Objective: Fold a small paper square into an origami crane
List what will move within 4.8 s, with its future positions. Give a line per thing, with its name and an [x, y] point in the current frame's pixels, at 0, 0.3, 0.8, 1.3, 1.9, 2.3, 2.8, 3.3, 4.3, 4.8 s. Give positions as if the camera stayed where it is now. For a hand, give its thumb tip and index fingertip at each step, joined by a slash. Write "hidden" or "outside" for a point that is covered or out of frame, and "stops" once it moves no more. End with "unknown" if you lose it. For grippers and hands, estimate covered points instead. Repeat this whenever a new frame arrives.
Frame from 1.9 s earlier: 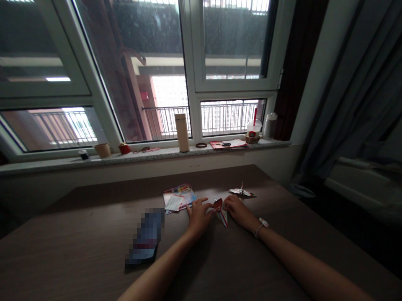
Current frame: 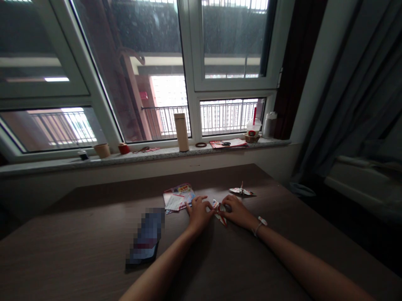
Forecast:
right hand: [218, 211]/[221, 210] [216, 212]/[221, 209] [221, 223]/[220, 209] [225, 230]/[219, 209] [221, 204]/[220, 204] [221, 199]/[222, 205] [224, 205]/[223, 207] [223, 206]/[223, 208] [222, 208]/[221, 211] [222, 210]/[221, 212]

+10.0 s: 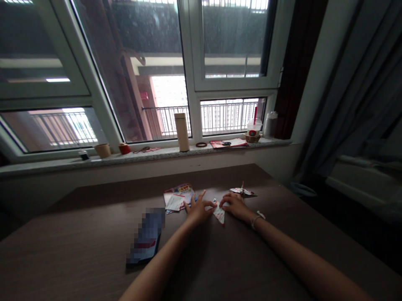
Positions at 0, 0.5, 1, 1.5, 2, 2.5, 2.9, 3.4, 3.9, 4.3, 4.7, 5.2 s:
right hand: [223, 208]/[219, 206] [219, 209]/[221, 206] [223, 208]/[222, 208] [222, 215]/[222, 210] [221, 211]/[221, 207] [221, 214]/[221, 207] [222, 221]/[221, 207] [223, 220]/[221, 207] [225, 210]/[222, 208] [223, 205]/[223, 208] stops

